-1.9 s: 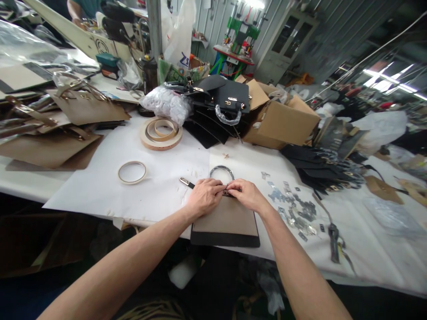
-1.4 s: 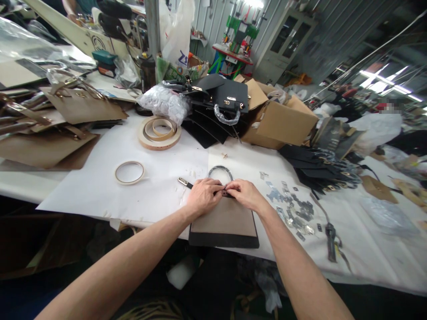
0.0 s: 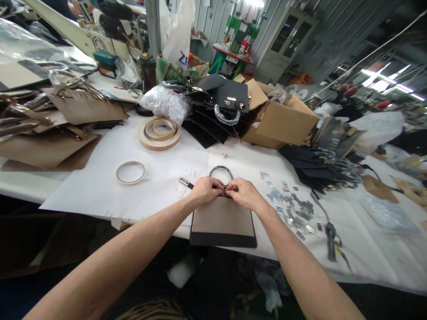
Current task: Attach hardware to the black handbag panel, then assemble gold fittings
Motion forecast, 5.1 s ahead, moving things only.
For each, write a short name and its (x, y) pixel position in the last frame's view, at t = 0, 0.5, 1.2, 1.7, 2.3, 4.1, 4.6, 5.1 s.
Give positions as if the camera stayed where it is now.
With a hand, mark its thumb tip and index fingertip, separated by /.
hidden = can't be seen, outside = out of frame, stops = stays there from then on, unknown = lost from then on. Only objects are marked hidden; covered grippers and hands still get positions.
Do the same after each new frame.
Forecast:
black and tan handbag panel with handle: (223, 219) (225, 219) (220, 222) (212, 220) (215, 221) stops
square metal backing plate: (224, 193) (228, 192) (234, 199) stops
left hand: (220, 191)/(225, 191) (222, 190)/(226, 187) (225, 206)/(227, 191) (245, 207)/(242, 200) (246, 204)/(242, 203) (243, 213)/(236, 199) stops
right hand: (229, 193)/(226, 194) (228, 191)/(226, 188) (247, 214)/(250, 206) (244, 221)/(249, 209) (244, 225)/(250, 211) (245, 201)/(242, 200) (240, 202)/(238, 201) (239, 201)/(238, 200)

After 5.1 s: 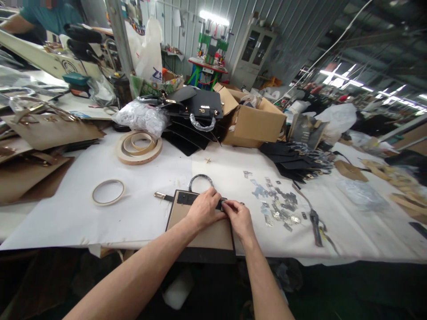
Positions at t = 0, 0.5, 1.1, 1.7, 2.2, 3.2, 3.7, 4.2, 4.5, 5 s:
black and tan handbag panel with handle: (203, 226) (200, 227) (201, 225) (202, 225) (203, 226) (201, 216) (199, 219) (196, 222) (196, 233) (196, 233)
small slotted metal plate: hidden hidden hidden (261, 199) (260, 195) hidden hidden hidden (225, 207) (184, 201)
left hand: (227, 213)/(221, 202) (225, 209)/(224, 202) (226, 212)/(223, 203) (226, 216)/(221, 203) (226, 216)/(221, 203) (182, 208)/(185, 200) unknown
right hand: (222, 204)/(222, 203) (227, 205)/(225, 203) (269, 198)/(268, 196) (263, 200)/(264, 201) (259, 197)/(258, 193) (227, 211)/(224, 209) unknown

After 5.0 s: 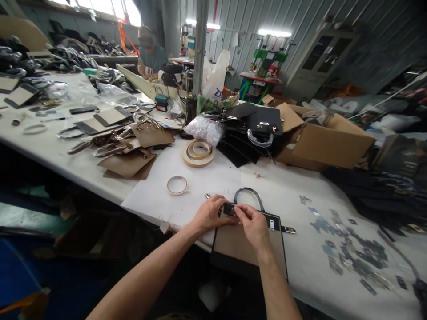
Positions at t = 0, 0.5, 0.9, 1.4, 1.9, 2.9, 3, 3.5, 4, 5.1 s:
black and tan handbag panel with handle: (249, 242) (248, 242) (247, 241) (248, 241) (250, 240) (256, 244) (256, 242) (258, 241) (254, 238) (251, 235)
flat steel hand tool: outside outside outside outside outside (410, 294) (408, 294) (315, 224) (321, 238) hidden
left hand: (235, 224)/(231, 205) (234, 221)/(230, 204) (232, 220)/(230, 204) (231, 221)/(231, 204) (233, 217)/(234, 204) (260, 237)/(271, 228) (269, 241)/(278, 229) (275, 236)/(279, 229) (274, 235)/(276, 226) (276, 234)/(274, 215)
right hand: (235, 207)/(234, 207) (231, 208)/(230, 209) (231, 207)/(229, 207) (233, 210)/(231, 207) (289, 264)/(286, 251) unknown

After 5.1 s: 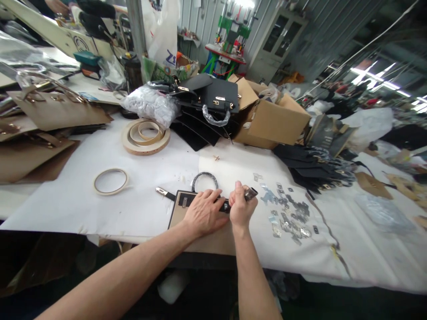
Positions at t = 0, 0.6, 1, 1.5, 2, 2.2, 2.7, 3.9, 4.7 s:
black and tan handbag panel with handle: (204, 226) (207, 230) (205, 229) (206, 229) (206, 229) (206, 229) (205, 229) (202, 236) (199, 232)
flat steel hand tool: hidden (248, 192) (242, 186) (245, 202) (253, 205) (248, 204) (245, 205) (264, 225) (234, 211)
left hand: (227, 220)/(227, 201) (229, 221)/(227, 201) (230, 220)/(227, 201) (228, 221)/(226, 202) (229, 221)/(226, 200) (229, 221)/(226, 201) (230, 220)/(225, 203) (204, 209)/(206, 204) (203, 207)/(204, 204)

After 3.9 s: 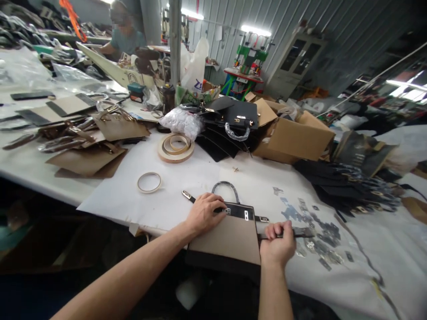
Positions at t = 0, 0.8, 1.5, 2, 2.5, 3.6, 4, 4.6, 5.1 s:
flat steel hand tool: (286, 234) (258, 214) (250, 214) (243, 196) (251, 193) (244, 202) (248, 204) (242, 199) (259, 205)
right hand: (287, 219)/(283, 233) (259, 197)/(257, 214) (249, 199)/(247, 215) (237, 182)/(240, 198) (253, 173)/(252, 191) (241, 185)/(243, 200) (247, 188)/(248, 204) (239, 184)/(242, 201) (256, 188)/(257, 205)

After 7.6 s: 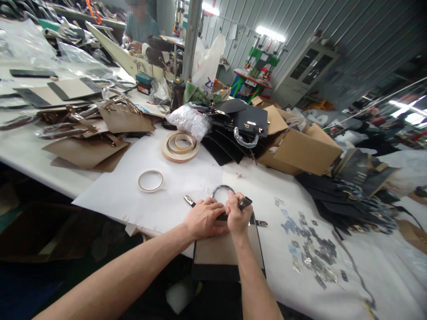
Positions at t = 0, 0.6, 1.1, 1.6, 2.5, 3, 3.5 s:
flat steel hand tool: (238, 207) (242, 211) (258, 222) (264, 244) (220, 221) (217, 221) (213, 220)
left hand: (229, 231)/(228, 214) (229, 234)/(227, 213) (229, 234)/(230, 210) (209, 225)/(212, 209) (203, 225)/(211, 212) (205, 228)/(210, 212) (205, 227)/(208, 216)
right hand: (231, 193)/(234, 208) (238, 196)/(240, 212) (249, 204)/(249, 223) (259, 222)/(262, 242) (215, 207)/(218, 224) unknown

